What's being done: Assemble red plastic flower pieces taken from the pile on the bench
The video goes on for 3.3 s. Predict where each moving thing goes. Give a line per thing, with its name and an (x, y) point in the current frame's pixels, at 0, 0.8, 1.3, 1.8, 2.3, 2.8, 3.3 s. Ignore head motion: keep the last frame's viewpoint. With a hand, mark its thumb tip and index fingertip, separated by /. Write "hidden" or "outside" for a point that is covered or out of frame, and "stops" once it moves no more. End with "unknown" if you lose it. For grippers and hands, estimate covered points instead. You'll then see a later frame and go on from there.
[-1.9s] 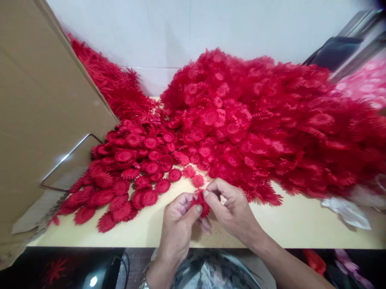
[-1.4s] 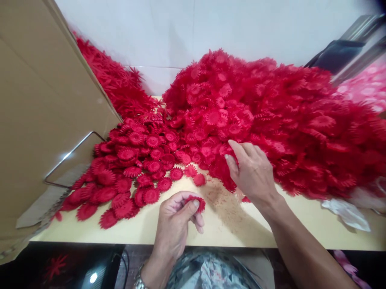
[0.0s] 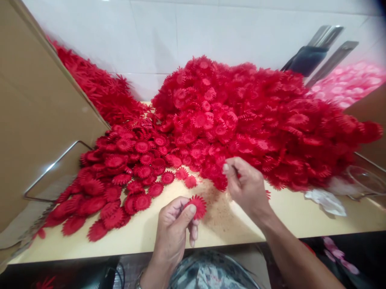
red serrated flower piece: (197, 207) (189, 225) (195, 206) (194, 203) (196, 170) hidden hidden
left hand: (198, 201)/(195, 212) (187, 205)/(189, 226) (196, 202)/(193, 210) (196, 193)/(194, 209) (201, 169)/(204, 172) (139, 183)/(145, 179) (127, 219)/(131, 202)
right hand: (224, 165)/(220, 172) (191, 215)/(197, 220) (223, 156)/(218, 158) (195, 203)/(199, 210) (229, 145)/(224, 144) (185, 183)/(180, 181) (172, 180)/(175, 181)

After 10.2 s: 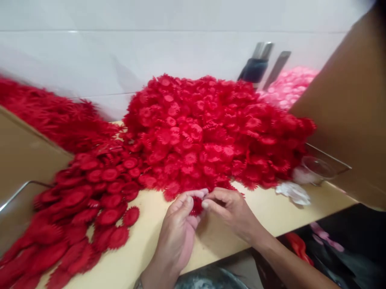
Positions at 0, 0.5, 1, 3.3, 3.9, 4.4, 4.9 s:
dark red layered flower piece: (196, 206) hidden hidden (166, 208) hidden hidden hidden
left hand: (196, 194)/(203, 191) (153, 190)/(156, 223) (152, 182)/(156, 164) (161, 183)/(165, 175) (117, 195)/(145, 166) (114, 204)/(149, 166) (150, 193)/(160, 172)
right hand: (204, 201)/(204, 210) (197, 207)/(194, 213) (148, 170)/(141, 162) (186, 154)/(169, 132) (119, 205)/(127, 165) (140, 181)/(148, 147) (144, 168)/(151, 139)

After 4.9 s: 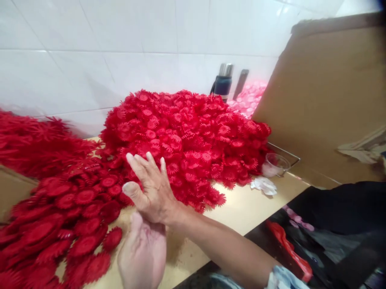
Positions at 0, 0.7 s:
left hand: (130, 210)/(140, 187) (133, 224)/(139, 212)
right hand: (122, 186)/(129, 155) (173, 201)/(164, 200)

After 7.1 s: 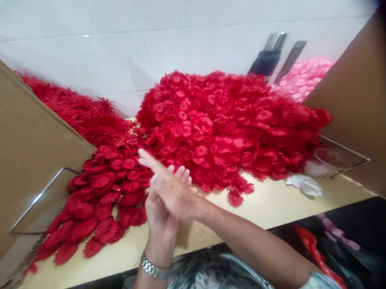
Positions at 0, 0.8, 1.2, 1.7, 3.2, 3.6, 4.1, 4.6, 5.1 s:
dark red layered flower piece: hidden (185, 194) (183, 205) (187, 204) (184, 200) (183, 204) (193, 206) (196, 205) (189, 205)
left hand: (154, 177)/(169, 164) (190, 194)/(188, 184) (187, 196)/(188, 201) (191, 196)/(196, 206) (189, 195)/(192, 194) (190, 196)/(195, 199) (192, 198)/(201, 197) (193, 197)/(200, 208) (189, 197)/(194, 199)
right hand: (157, 169)/(147, 150) (192, 189)/(192, 195) (206, 193)/(199, 195) (192, 210)/(195, 205) (209, 163)/(202, 154) (189, 208)/(187, 199) (196, 205)/(193, 208) (202, 196)/(196, 200) (213, 177)/(205, 177)

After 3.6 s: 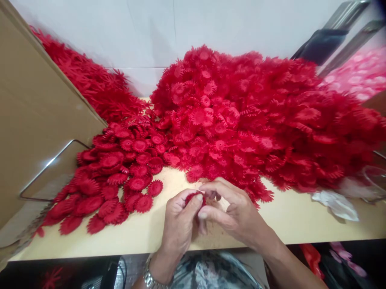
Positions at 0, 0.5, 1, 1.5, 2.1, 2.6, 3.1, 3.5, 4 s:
dark red layered flower piece: (194, 201) (204, 205) (209, 204) (199, 202) (198, 201) (213, 200) (211, 204) (214, 204) (210, 205)
left hand: (202, 193)/(207, 197) (204, 196)/(214, 196) (206, 195)/(213, 209) (202, 194)/(205, 197) (205, 189)/(207, 199) (210, 196)/(220, 196) (211, 196)/(222, 195) (213, 199)/(219, 193) (215, 201)/(214, 194)
right hand: (201, 207)/(199, 196) (207, 203)/(203, 207) (216, 195)/(207, 198) (234, 177)/(224, 175) (261, 144)/(249, 136) (207, 205)/(210, 203) (212, 200)/(205, 200) (215, 196)/(204, 196) (223, 203)/(216, 188)

